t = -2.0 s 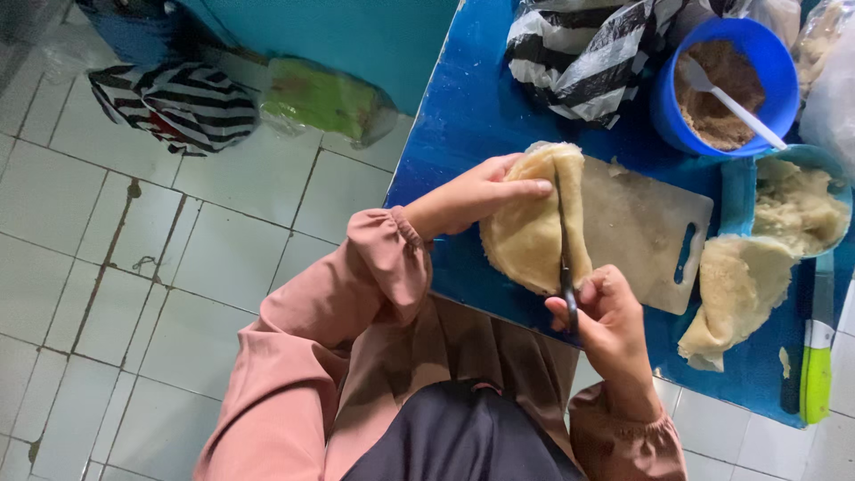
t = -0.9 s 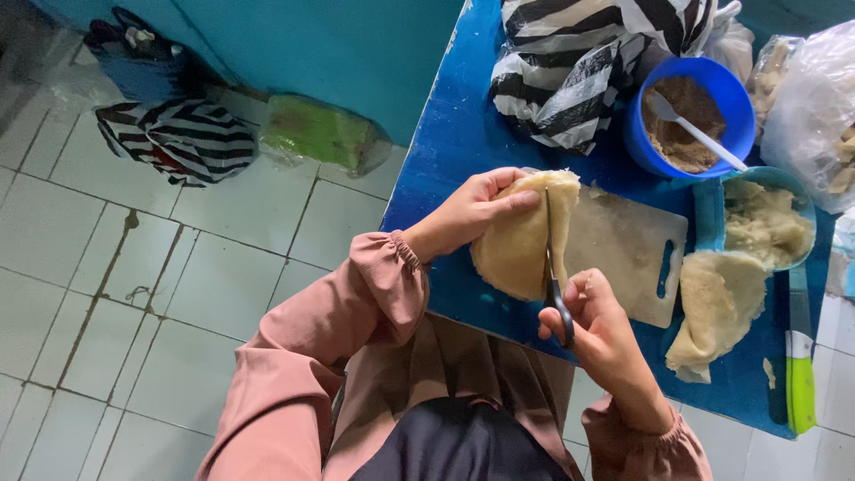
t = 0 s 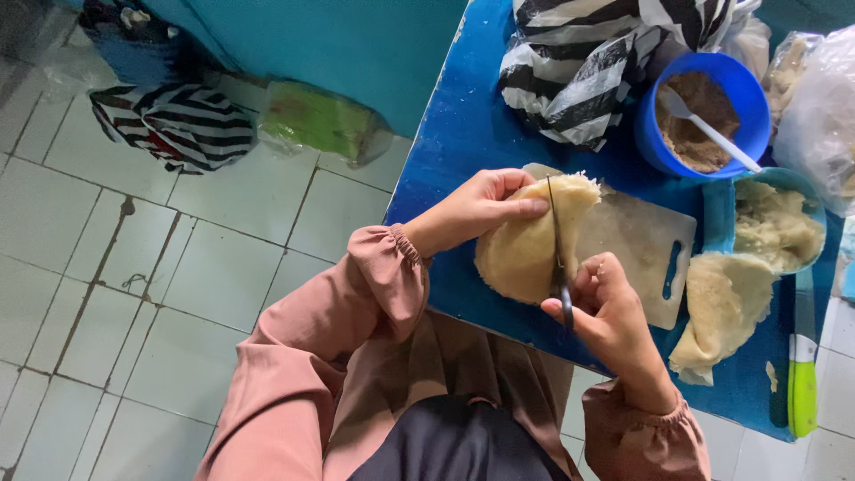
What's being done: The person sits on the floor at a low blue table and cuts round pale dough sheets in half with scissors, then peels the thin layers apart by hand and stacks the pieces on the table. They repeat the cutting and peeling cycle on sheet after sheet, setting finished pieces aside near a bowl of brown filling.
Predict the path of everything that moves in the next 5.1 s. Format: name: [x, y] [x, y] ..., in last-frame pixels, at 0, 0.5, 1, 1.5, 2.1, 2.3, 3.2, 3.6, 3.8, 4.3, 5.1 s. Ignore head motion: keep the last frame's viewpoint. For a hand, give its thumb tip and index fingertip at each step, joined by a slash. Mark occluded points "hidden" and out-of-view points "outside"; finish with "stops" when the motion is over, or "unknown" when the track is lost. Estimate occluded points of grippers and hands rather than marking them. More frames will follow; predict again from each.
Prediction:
black-handled scissors: [561, 274] [559, 264] [558, 253] [551, 253] [553, 241] [591, 236] [780, 291] [818, 301] [807, 280] [841, 252] [828, 254]
green-handled knife: [803, 347] [803, 347] [803, 347] [803, 347] [803, 347] [803, 347] [803, 347] [803, 347] [803, 347] [803, 347] [810, 369]
folded stack of pale dough sheets: [526, 243] [522, 240] [522, 241] [513, 246] [508, 248] [512, 251] [638, 270] [687, 264] [659, 250] [642, 254] [639, 266]
left hand: [541, 205]/[547, 204] [536, 188]/[545, 198] [536, 188]/[538, 202] [530, 189]/[534, 203] [531, 187]/[539, 198] [536, 197]/[541, 200] [594, 258]/[590, 225] [658, 250]/[647, 225] [625, 235]/[613, 207] [597, 242]/[591, 216] [589, 246]/[571, 225]
right hand: [549, 302]/[579, 287] [550, 296]/[579, 281] [544, 284]/[571, 283] [537, 280]/[558, 259] [540, 265]/[562, 257] [555, 266]/[578, 235] [676, 284]/[705, 269] [756, 295]/[769, 325] [768, 253]/[802, 272] [788, 269]/[796, 254] [765, 357]/[796, 332]

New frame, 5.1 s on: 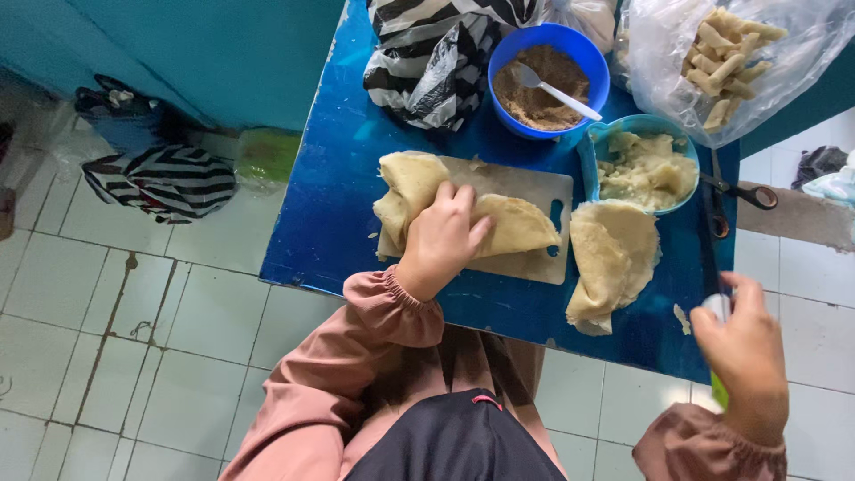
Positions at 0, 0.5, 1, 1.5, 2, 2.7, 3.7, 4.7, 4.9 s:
green-handled knife: [716, 305] [518, 264] [504, 259] [506, 259] [509, 265] [495, 274] [505, 265] [645, 353] [697, 372]
left hand: [490, 221]/[472, 204] [470, 227]/[462, 204] [464, 193]/[483, 153] [564, 155]/[554, 147] [564, 215]/[590, 203] [550, 226]/[575, 212] [478, 264]/[483, 218] [471, 227]/[469, 208] [480, 227]/[455, 207]
right hand: [705, 307]/[732, 278] [519, 279]/[527, 274] [518, 268]/[531, 268] [516, 277]/[531, 275] [520, 292]/[533, 289] [495, 311]/[498, 304] [514, 290]/[523, 288] [633, 383]/[667, 344] [686, 410]/[710, 375]

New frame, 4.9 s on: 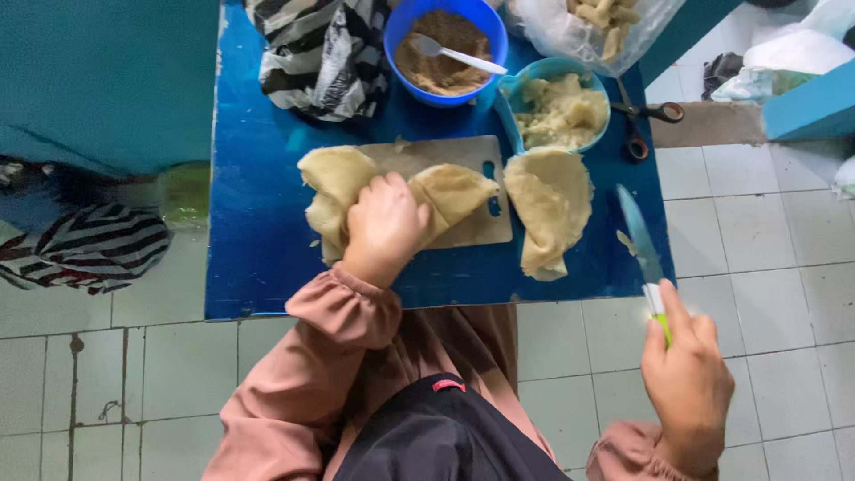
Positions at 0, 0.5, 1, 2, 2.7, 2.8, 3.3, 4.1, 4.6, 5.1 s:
black-handled scissors: [632, 114] [632, 114] [651, 137] [462, 297] [453, 290] [453, 290] [453, 294] [462, 290] [454, 281] [450, 277]
green-handled knife: [652, 287] [623, 245] stops
folded stack of pale dough sheets: [444, 198] [447, 204] [445, 210] [430, 221] [431, 240] [432, 240] [428, 249] [431, 262] [430, 265] [425, 270]
left hand: [425, 208]/[396, 195] [423, 215]/[407, 196] [443, 220]/[429, 206] [412, 233]/[423, 212] [416, 245]/[415, 213] [416, 245]/[414, 214] [418, 238]/[427, 233] [436, 243]/[437, 250] stops
right hand: [654, 325]/[667, 286] [648, 149]/[664, 110] [645, 168]/[670, 160] [463, 344]/[459, 319] [455, 345]/[453, 324] [455, 344]/[455, 326] [452, 343]/[454, 324] [460, 329]/[465, 318] [455, 319]/[454, 310] [446, 313]/[448, 301]

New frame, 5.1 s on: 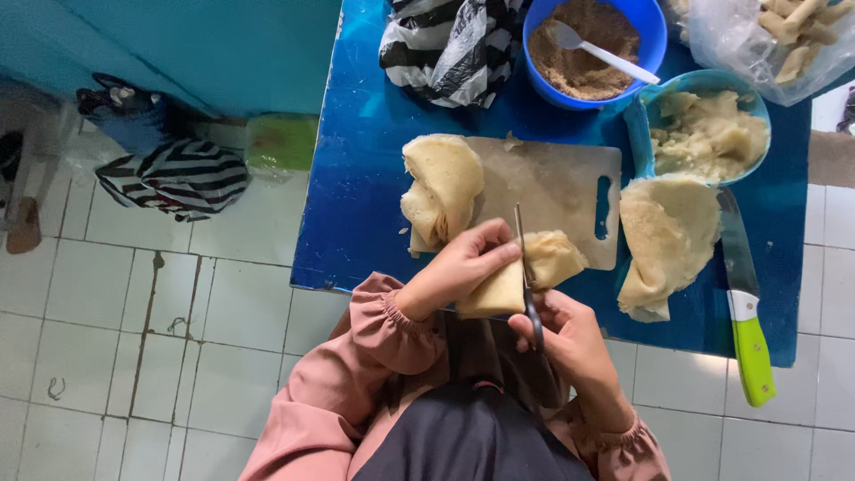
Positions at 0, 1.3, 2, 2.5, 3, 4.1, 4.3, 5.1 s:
black-handled scissors: [528, 287] [700, 356] [651, 335] [658, 342] outside [775, 210] stops
green-handled knife: [743, 301] [743, 301] [743, 301] [743, 301] [743, 301] [745, 298] [752, 333] [530, 246]
folded stack of pale dough sheets: [508, 278] [571, 298] [368, 101] [376, 118] stops
half-round stack of pale dough sheets: [441, 188] [441, 188] [441, 188] [441, 194] [513, 162] [509, 199] stops
left hand: [518, 250]/[514, 254] [578, 308]/[572, 273] [415, 153]/[443, 129] [428, 158]/[441, 147] [524, 124]/[525, 103] [463, 250]/[452, 202] [490, 252]/[486, 225] [469, 254]/[480, 230]
right hand: [513, 321]/[515, 308] [709, 403]/[665, 369] [675, 385]/[628, 353] [667, 398]/[628, 361] [793, 287]/[834, 302] [732, 321]/[768, 304] [745, 350]/[778, 321] [527, 263]/[548, 255]

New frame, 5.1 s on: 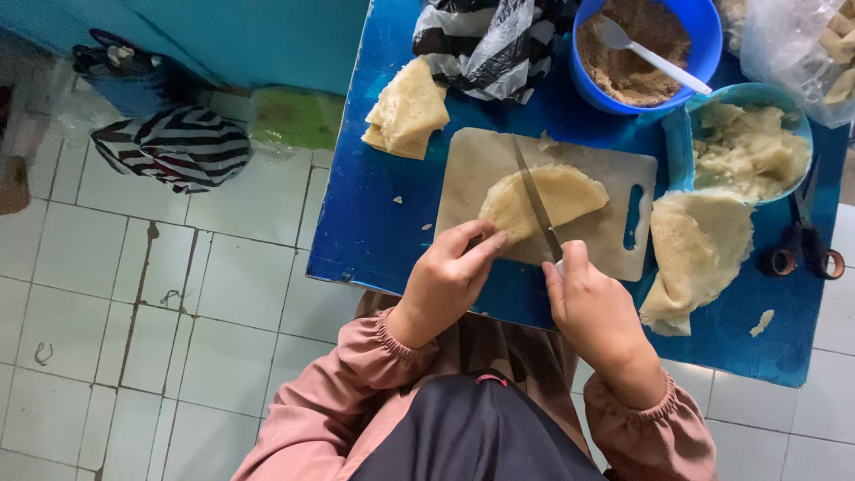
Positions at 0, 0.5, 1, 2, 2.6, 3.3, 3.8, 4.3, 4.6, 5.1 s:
black-handled scissors: [804, 231] [804, 231] [804, 231] [804, 231] [804, 231] [782, 232] [834, 300] [538, 287] [532, 279] [530, 280]
green-handled knife: [556, 251] [553, 250] [549, 250] [548, 254] [765, 335] [748, 284] stops
half-round stack of pale dough sheets: [544, 200] [544, 200] [544, 200] [544, 200] [554, 202] [536, 207] [526, 202] [522, 214] [516, 222] [510, 223]
left hand: [491, 255]/[506, 231] [580, 79]/[632, 34] [576, 103]/[612, 52] [514, 219]/[489, 185] [519, 211]/[500, 188] [519, 204]/[514, 180] [509, 194]/[516, 177] [507, 210]/[520, 193] [506, 221]/[522, 201] [503, 204]/[509, 201]
right hand: [546, 266]/[567, 259] [546, 264]/[566, 261] [543, 288]/[564, 286] [536, 269]/[553, 258] [723, 330]/[768, 314] [768, 261]/[795, 262] [814, 342]/[829, 316] [530, 334]/[522, 308] [521, 321]/[520, 299] [519, 319]/[519, 300]

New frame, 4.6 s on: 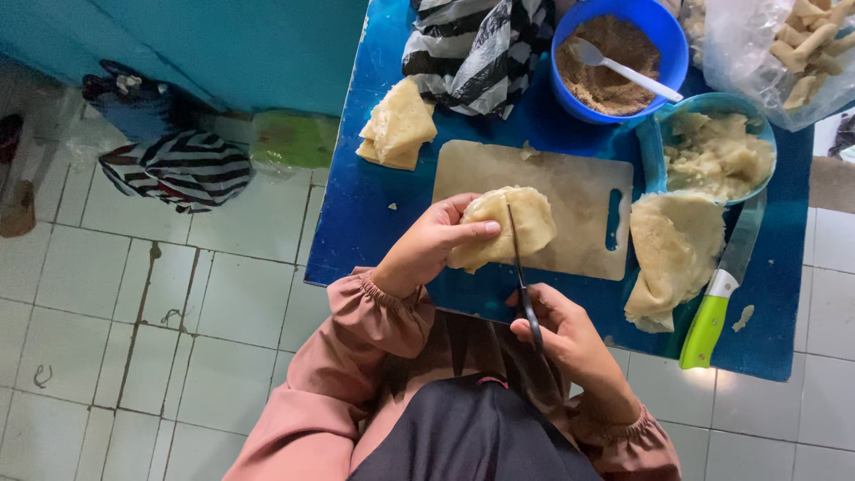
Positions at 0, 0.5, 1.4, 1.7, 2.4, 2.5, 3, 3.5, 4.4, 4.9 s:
black-handled scissors: [521, 281] [519, 283] [515, 270] [527, 281] [663, 335] [681, 342] [760, 341] [745, 292] [745, 299] [745, 299]
half-round stack of pale dough sheets: [502, 226] [497, 228] [501, 243] [463, 216] [516, 171] [477, 98] [438, 79] stops
thin floppy pale dough sheet: [675, 254] [675, 254] [675, 254] [675, 254] [675, 254] [675, 254] [675, 254] [668, 258] [572, 142] [512, 190]
left hand: [494, 226]/[510, 208] [490, 210]/[497, 208] [497, 224]/[503, 224] [464, 212]/[472, 192] [491, 179]/[508, 155] [467, 93]/[475, 58] [614, 236]/[641, 170] [626, 245]/[634, 213] [507, 152]/[540, 175] [481, 191]/[514, 194]
right hand: [513, 324]/[512, 304] [512, 323]/[511, 305] [506, 296]/[509, 288] [523, 323]/[519, 302] [637, 378]/[621, 343] [651, 386]/[630, 349] [701, 353]/[732, 351] [708, 322]/[733, 316] [591, 170]/[601, 160] [495, 243]/[501, 230]

